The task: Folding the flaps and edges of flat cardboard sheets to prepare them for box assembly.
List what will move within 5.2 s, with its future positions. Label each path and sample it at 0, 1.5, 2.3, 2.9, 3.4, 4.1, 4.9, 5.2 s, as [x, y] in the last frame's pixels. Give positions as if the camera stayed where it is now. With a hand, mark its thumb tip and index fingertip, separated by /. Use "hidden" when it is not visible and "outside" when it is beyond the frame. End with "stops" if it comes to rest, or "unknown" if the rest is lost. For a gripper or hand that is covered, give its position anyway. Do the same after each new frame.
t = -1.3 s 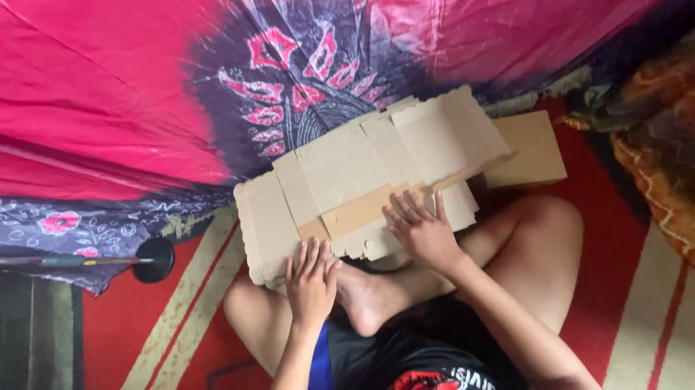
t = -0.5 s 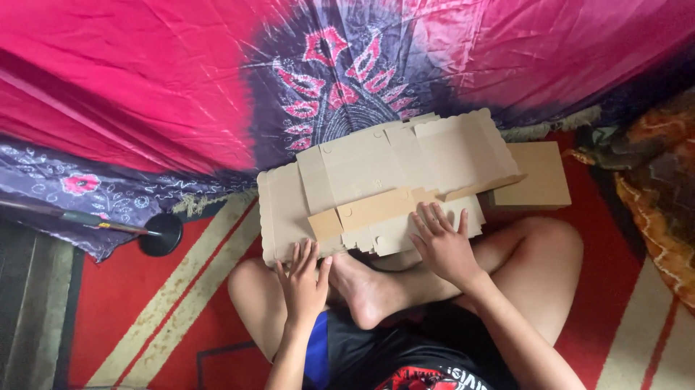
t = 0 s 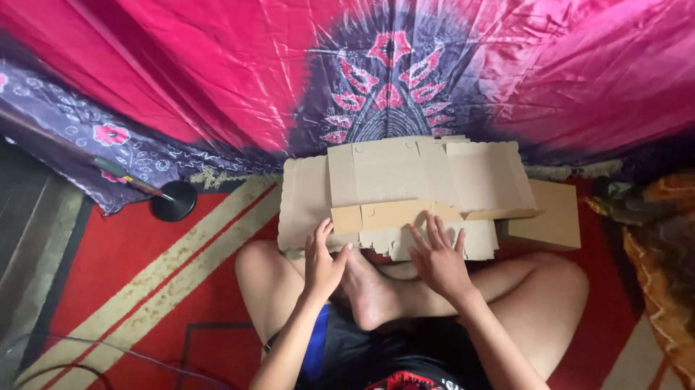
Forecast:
die-cut cardboard box blank with scalloped edges: [428, 184] [430, 190] [438, 192] [430, 199] [400, 212] [372, 241] [390, 158] [397, 171]
left hand: [350, 247]/[327, 220] [344, 265]/[348, 251] [295, 227]/[289, 218] [334, 230]/[323, 219] [381, 243]/[373, 225] [331, 266]/[296, 254] [319, 168]/[314, 158] [372, 222]/[370, 207]
right hand: [410, 251]/[409, 228] [417, 238]/[413, 226] [466, 246]/[463, 234] [501, 244]/[492, 237] [400, 300]/[394, 284] [439, 253]/[441, 247] [453, 214]/[456, 221] [447, 215]/[447, 192]

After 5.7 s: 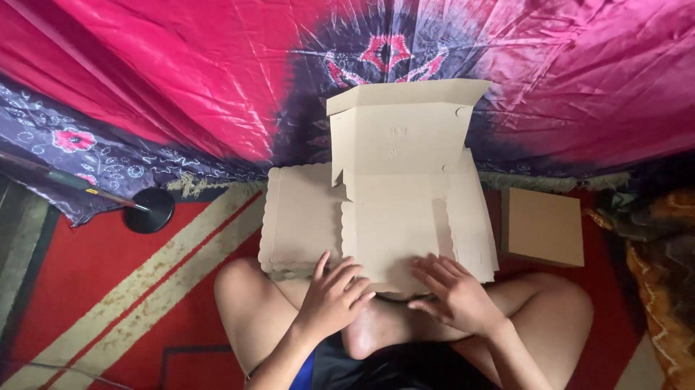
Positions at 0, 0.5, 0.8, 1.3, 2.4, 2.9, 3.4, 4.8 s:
die-cut cardboard box blank with scalloped edges: [396, 184] [398, 185] [399, 183] [398, 185] [408, 203] [418, 206] [441, 214] [445, 227]
left hand: [372, 290]/[365, 284] [368, 276]/[358, 267] [383, 282]/[383, 277] [374, 284]/[381, 280] [331, 275]/[333, 288] [305, 250]/[322, 247] [363, 240]/[350, 217] [348, 273]/[349, 264]
right hand: [411, 307]/[410, 270] [428, 271]/[432, 263] [419, 286]/[411, 279] [392, 282]/[391, 282] [432, 308]/[420, 301] [404, 312]/[387, 302] [375, 278]/[373, 275] [415, 288]/[406, 274]

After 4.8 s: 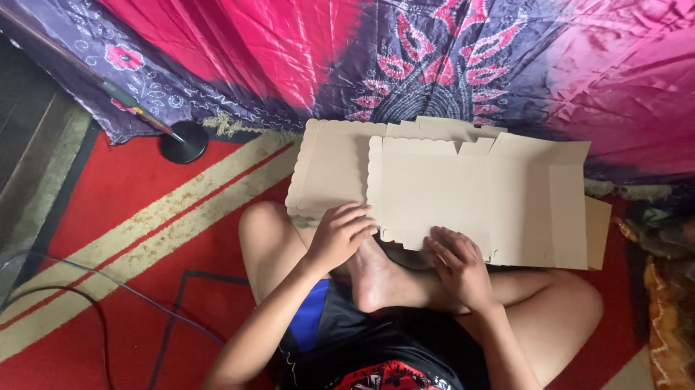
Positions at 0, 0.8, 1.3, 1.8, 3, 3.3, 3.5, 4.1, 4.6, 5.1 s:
left hand: [373, 229]/[375, 221] [374, 205]/[360, 187] [381, 193]/[375, 193] [382, 196]/[377, 183] [396, 211]/[383, 189] [398, 210]/[383, 188] stops
right hand: [433, 256]/[428, 240] [431, 254]/[428, 239] [433, 252]/[428, 241] [430, 249]/[428, 246] [438, 253]/[432, 253] [438, 251]/[434, 253] [434, 254]/[431, 254] [380, 280]/[377, 256] [391, 272]/[387, 256] [402, 261]/[398, 247]

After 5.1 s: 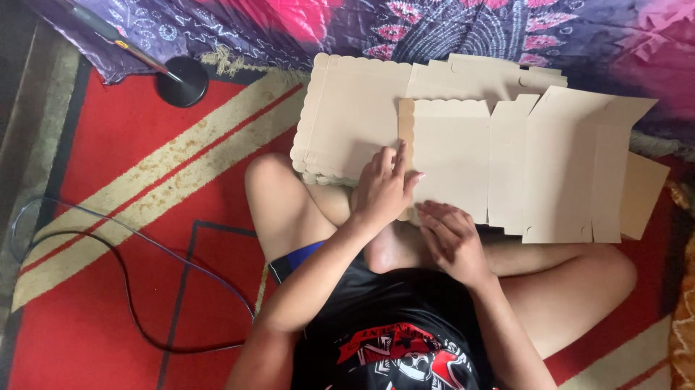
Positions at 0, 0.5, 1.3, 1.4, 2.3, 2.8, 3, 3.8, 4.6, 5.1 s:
die-cut cardboard box blank with scalloped edges: [511, 168] [511, 166] [503, 154] [503, 155] [504, 157] stops
left hand: [421, 175]/[405, 143] [410, 179]/[407, 160] [405, 200]/[406, 184] [404, 201]/[406, 183] [402, 199]/[406, 183] [415, 216]/[409, 185] [400, 208]/[405, 192] [398, 204]/[406, 200] [396, 203]/[399, 206] [399, 205]/[401, 208]
right hand: [419, 228]/[416, 214] [422, 189]/[421, 166] [398, 149]/[400, 135] [397, 145]/[399, 131] [403, 150]/[405, 118] [400, 175]/[408, 133] [398, 184]/[409, 136] [389, 157]/[411, 114] [397, 103]/[421, 85] [401, 146]/[414, 101]

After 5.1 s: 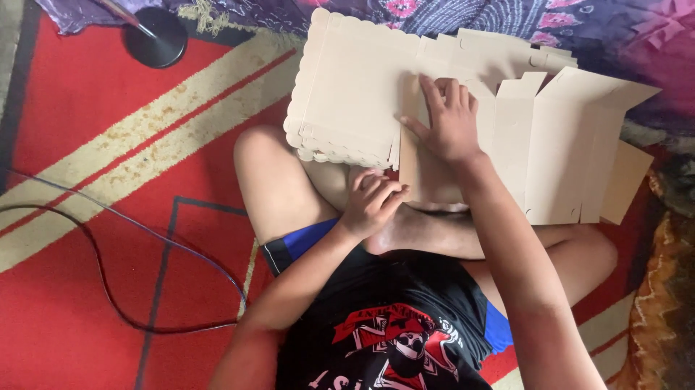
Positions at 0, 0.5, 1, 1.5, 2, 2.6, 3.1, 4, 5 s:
right hand: [405, 126]/[422, 78] [400, 179]/[419, 116] [398, 147]/[435, 89] [399, 97]/[438, 54] [406, 75]/[438, 49] [408, 74]/[437, 49] [407, 76]/[436, 50] [406, 111]/[414, 72] [421, 205]/[430, 158]

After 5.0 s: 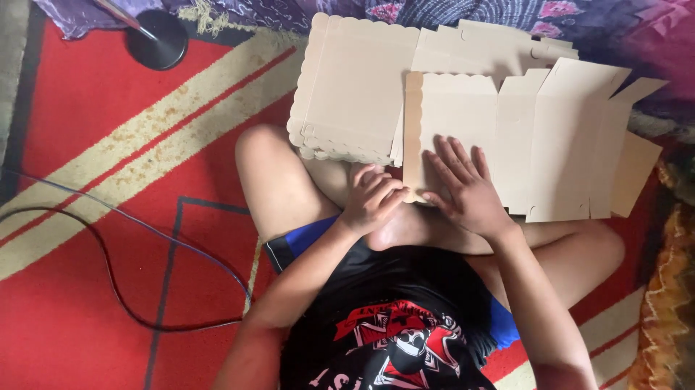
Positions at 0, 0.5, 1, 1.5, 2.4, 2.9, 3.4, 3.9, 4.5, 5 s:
die-cut cardboard box blank with scalloped edges: [518, 142] [532, 142] [542, 140] [547, 140] [547, 136] stops
left hand: [398, 192]/[407, 193] [402, 196]/[433, 190] [416, 194]/[431, 185] [414, 190]/[406, 178] [418, 178]/[413, 176] [407, 171]/[395, 158] [413, 179]/[415, 172] [421, 181]/[415, 173] stops
right hand: [419, 200]/[428, 152] [472, 197]/[467, 189] [495, 196]/[484, 183] [493, 187]/[499, 178] [488, 188]/[489, 184] [494, 187]/[489, 197] [476, 187]/[475, 174] [428, 198]/[424, 182] [434, 197]/[427, 180] [439, 198]/[427, 180]

